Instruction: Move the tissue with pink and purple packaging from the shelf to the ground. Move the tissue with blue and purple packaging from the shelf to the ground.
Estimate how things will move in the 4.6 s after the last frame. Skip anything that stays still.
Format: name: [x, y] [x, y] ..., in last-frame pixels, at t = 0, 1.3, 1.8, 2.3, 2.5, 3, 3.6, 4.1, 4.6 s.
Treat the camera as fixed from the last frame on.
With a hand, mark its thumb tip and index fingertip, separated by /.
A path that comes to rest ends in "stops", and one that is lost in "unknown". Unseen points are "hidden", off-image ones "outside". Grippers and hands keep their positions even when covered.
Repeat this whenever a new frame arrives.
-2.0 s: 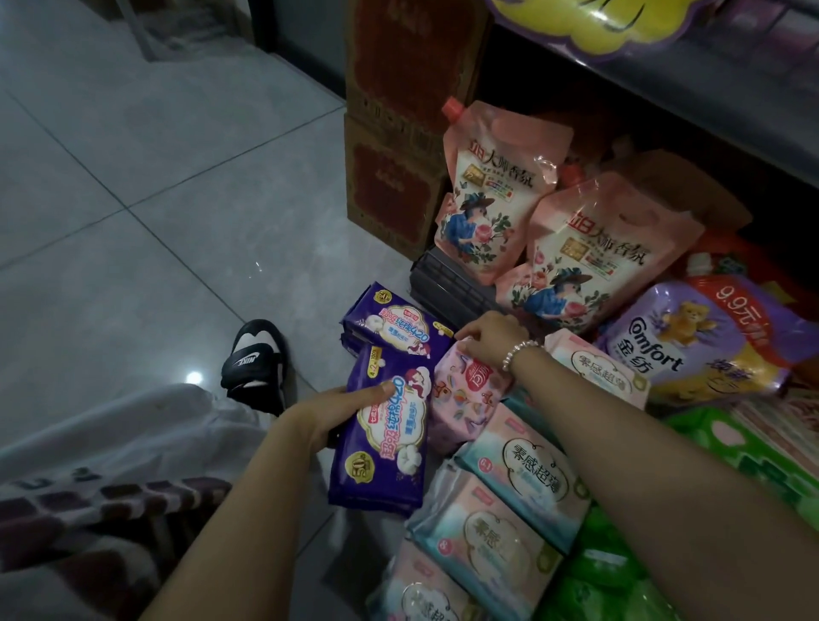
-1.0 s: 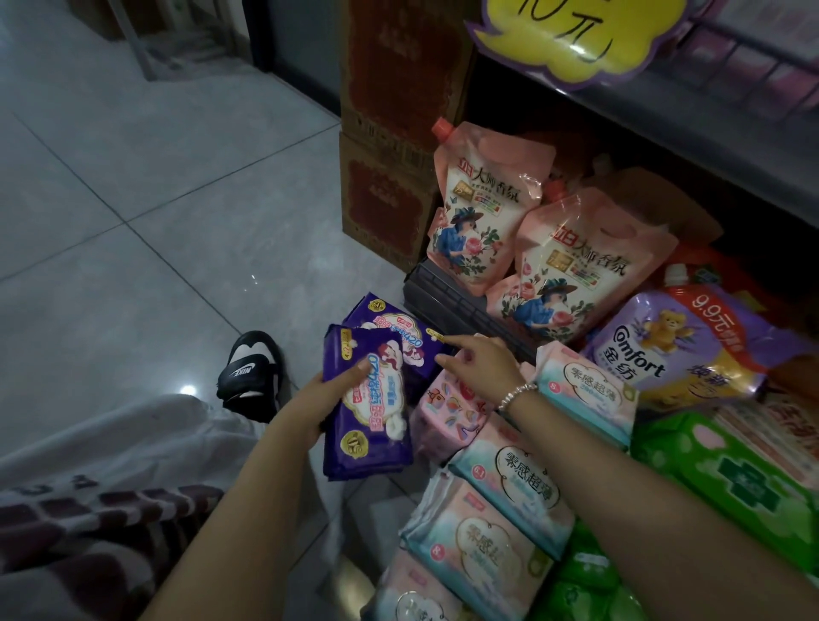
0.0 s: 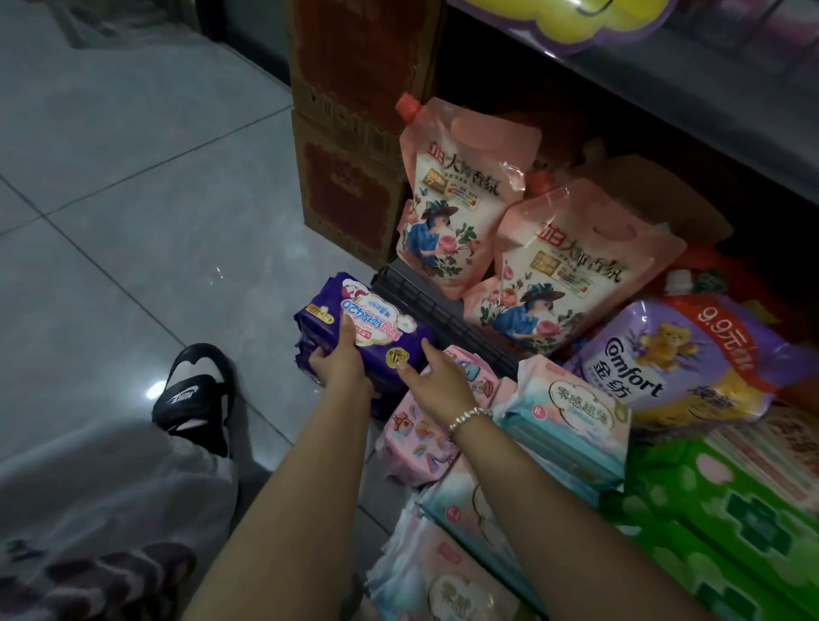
purple tissue pack: [367, 325] [354, 311] stops
left hand: [352, 320]/[330, 346] [525, 309]/[492, 263] outside outside outside outside outside outside unknown
right hand: [398, 359]/[422, 335] [621, 367]/[628, 305] outside outside outside outside unknown

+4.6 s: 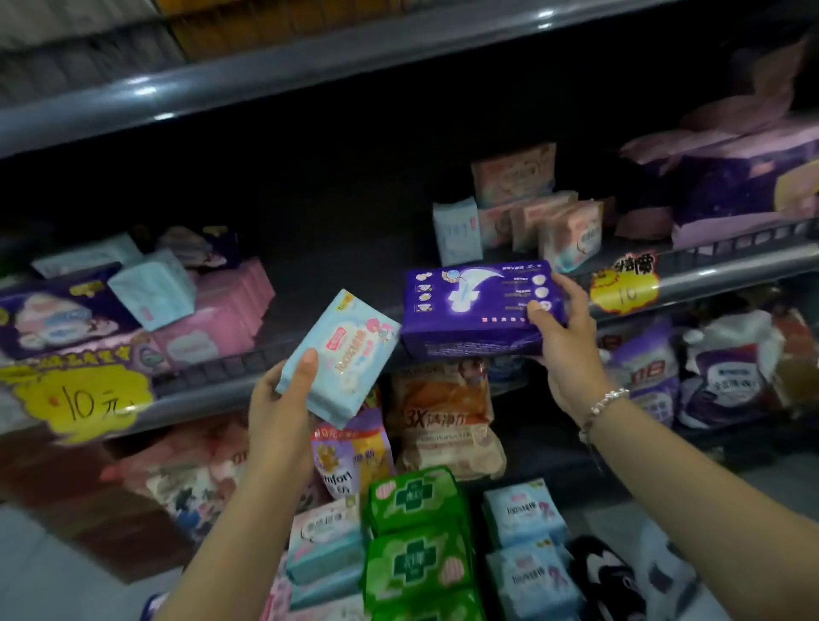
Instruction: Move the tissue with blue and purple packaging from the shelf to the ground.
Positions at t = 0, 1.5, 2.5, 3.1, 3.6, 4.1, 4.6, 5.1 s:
purple tissue pack: [481, 309] [538, 375] [518, 461] [511, 463] [449, 482] [333, 557] [223, 592] [165, 597]
light blue tissue pack: [340, 357] outside outside outside outside outside hidden hidden
left hand: [312, 353]/[312, 357] outside outside outside [435, 557]/[436, 557] [290, 581]/[271, 567] [185, 594]/[157, 611] [163, 608]/outside
right hand: [524, 298]/[544, 267] [589, 368]/[602, 339] [558, 445]/[573, 418] [553, 448]/[569, 418] [494, 466]/[507, 437] [362, 520]/[363, 515] [260, 554]/[279, 584] [201, 589]/[218, 606]

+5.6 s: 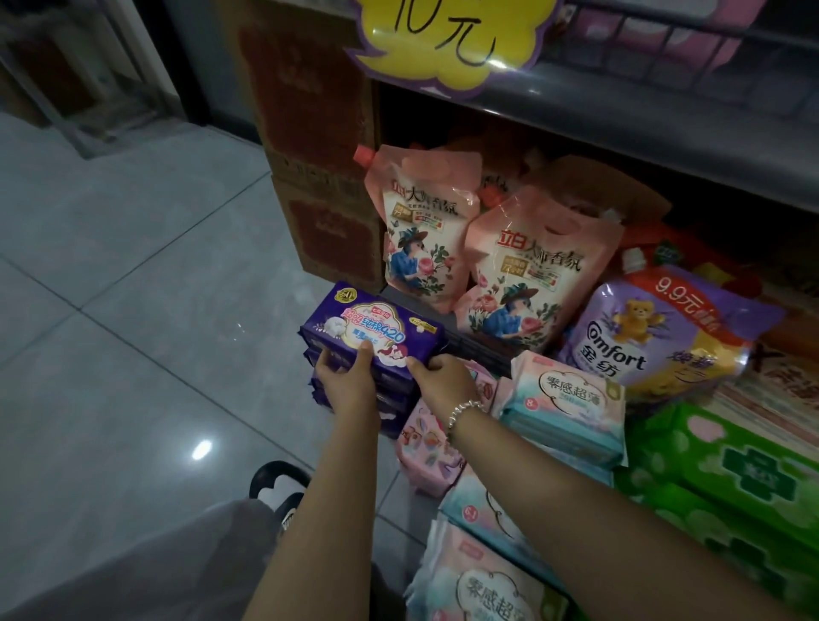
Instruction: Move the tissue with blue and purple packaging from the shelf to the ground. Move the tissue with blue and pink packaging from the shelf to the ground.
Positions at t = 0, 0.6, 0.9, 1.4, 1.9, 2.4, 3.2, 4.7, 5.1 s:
left hand: [366, 344]/[328, 353] [375, 346]/[326, 354] [423, 320]/[394, 300] outside outside outside outside outside outside
right hand: [407, 355]/[416, 370] [411, 356]/[426, 367] [471, 342]/[491, 324] outside outside outside outside outside outside

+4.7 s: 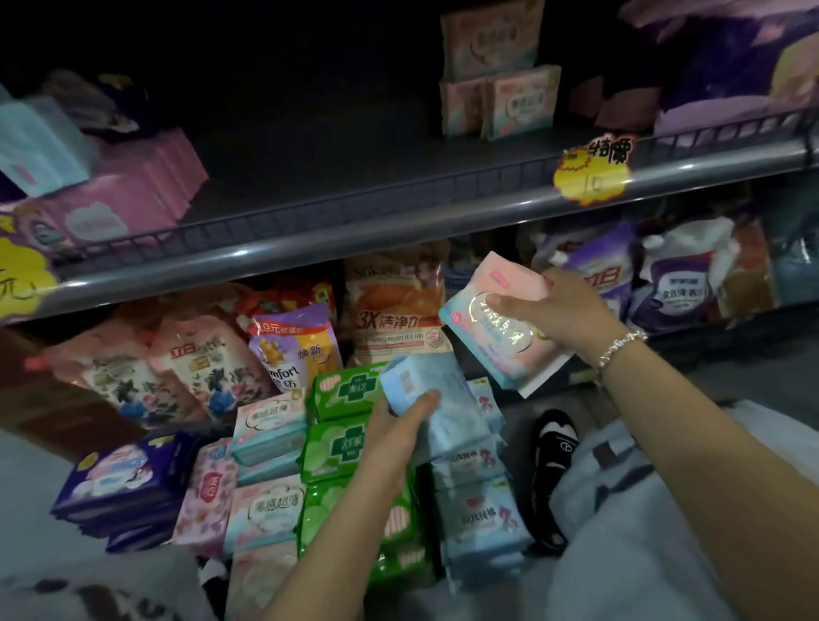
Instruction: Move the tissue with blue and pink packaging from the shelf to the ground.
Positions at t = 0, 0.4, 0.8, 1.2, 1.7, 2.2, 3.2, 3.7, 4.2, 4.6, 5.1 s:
light blue tissue pack: [435, 403] [476, 419] [485, 447] [474, 404] [474, 393] [454, 394] stops
pink and blue tissue pack: [507, 321] [523, 319] [522, 317] [527, 310] [515, 298] [446, 322] [213, 475] [248, 480] [235, 495] [145, 499] [145, 499]
left hand: [439, 393]/[425, 387] [479, 452]/[470, 391] [498, 480]/[484, 420] [478, 435]/[465, 366] [478, 419]/[465, 358] [385, 329]/[413, 337] [236, 482]/[241, 485] [263, 474]/[258, 513] [249, 485]/[199, 517] [266, 382]/[244, 372] [402, 151]/[391, 135]
right hand: [482, 296]/[516, 292] [494, 295]/[528, 288] [494, 293]/[528, 286] [500, 290]/[538, 279] [489, 285]/[528, 273] [432, 307]/[460, 302] [286, 436]/[292, 417] [301, 449]/[307, 429] [295, 449]/[298, 422] [301, 378]/[292, 338] [453, 164]/[457, 129]

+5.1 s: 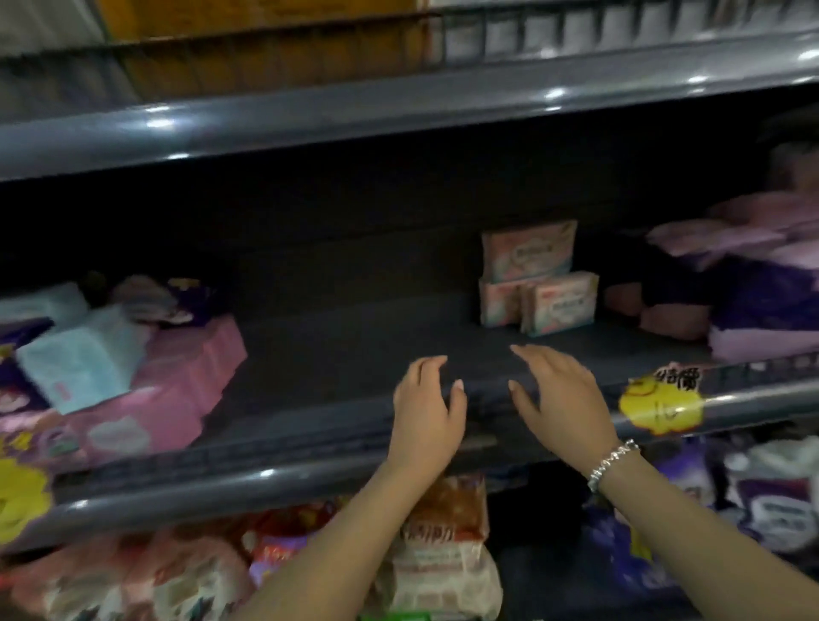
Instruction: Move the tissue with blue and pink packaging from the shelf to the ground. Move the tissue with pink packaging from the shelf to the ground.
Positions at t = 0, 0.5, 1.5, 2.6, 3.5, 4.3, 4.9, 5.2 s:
pink and blue tissue pack: [561, 303] [557, 303] [551, 316] [590, 328] [342, 568] outside outside outside
pink and blue tissue pack: [529, 251] [529, 251] [523, 250] [495, 260] [76, 574] outside outside outside
pink and blue tissue pack: [502, 302] [502, 302] [545, 279] [517, 315] outside outside outside outside
left hand: [458, 377]/[445, 354] [512, 278]/[470, 258] [510, 267]/[492, 270] [487, 268]/[465, 277] outside outside outside outside
right hand: [510, 388]/[513, 351] [555, 297]/[592, 258] [546, 305]/[562, 301] [593, 305]/[633, 320] [339, 543]/[351, 531] outside/[269, 616] outside outside

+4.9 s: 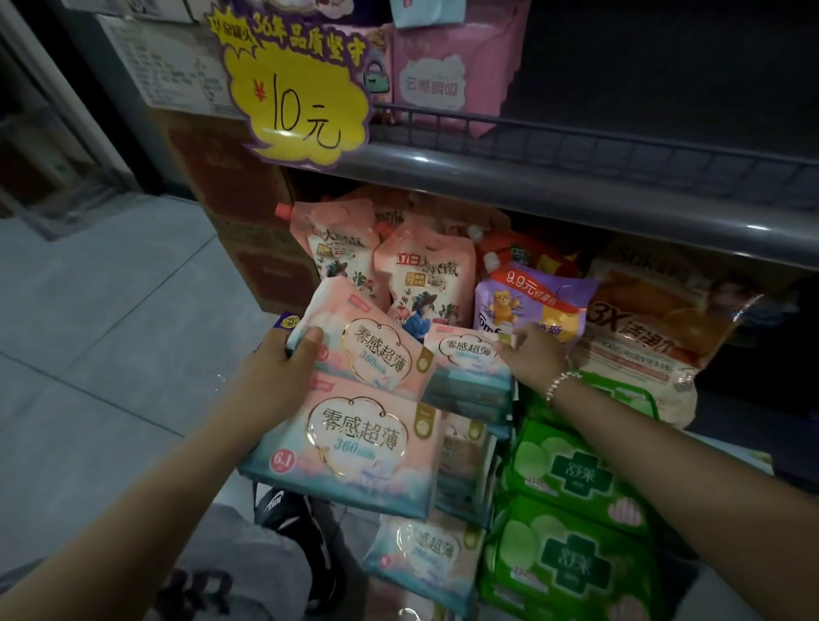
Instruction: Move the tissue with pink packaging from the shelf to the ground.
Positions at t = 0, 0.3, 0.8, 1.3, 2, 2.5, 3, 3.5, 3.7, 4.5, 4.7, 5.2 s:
pink and blue tissue pack: [366, 343] [409, 386] [448, 412] [446, 415] [447, 416] [447, 416] [447, 416] [447, 416] [447, 416] [447, 416] [447, 416] hidden
pink and blue tissue pack: [348, 442] [381, 477] [427, 485] [416, 498] [416, 545] [419, 520] [418, 540] [425, 529] [427, 530] hidden hidden hidden
left hand: [314, 322]/[306, 345] [350, 367]/[349, 392] [407, 409]/[401, 440] [394, 406]/[398, 447] [387, 513]/[395, 514] [392, 491]/[390, 487] [392, 509]/[388, 510] [409, 493]/[395, 484] [406, 485]/[375, 458] [466, 180]/[429, 128] [453, 78]/[395, 20] outside
right hand: [494, 340]/[512, 347] [499, 359]/[512, 348] [488, 418]/[481, 383] [494, 425]/[487, 410] [445, 516]/[441, 485] [453, 516]/[451, 455] [455, 540]/[438, 453] [454, 537]/[440, 450] [454, 533]/[442, 447] [530, 225]/[540, 170] [519, 123]/[537, 62] outside

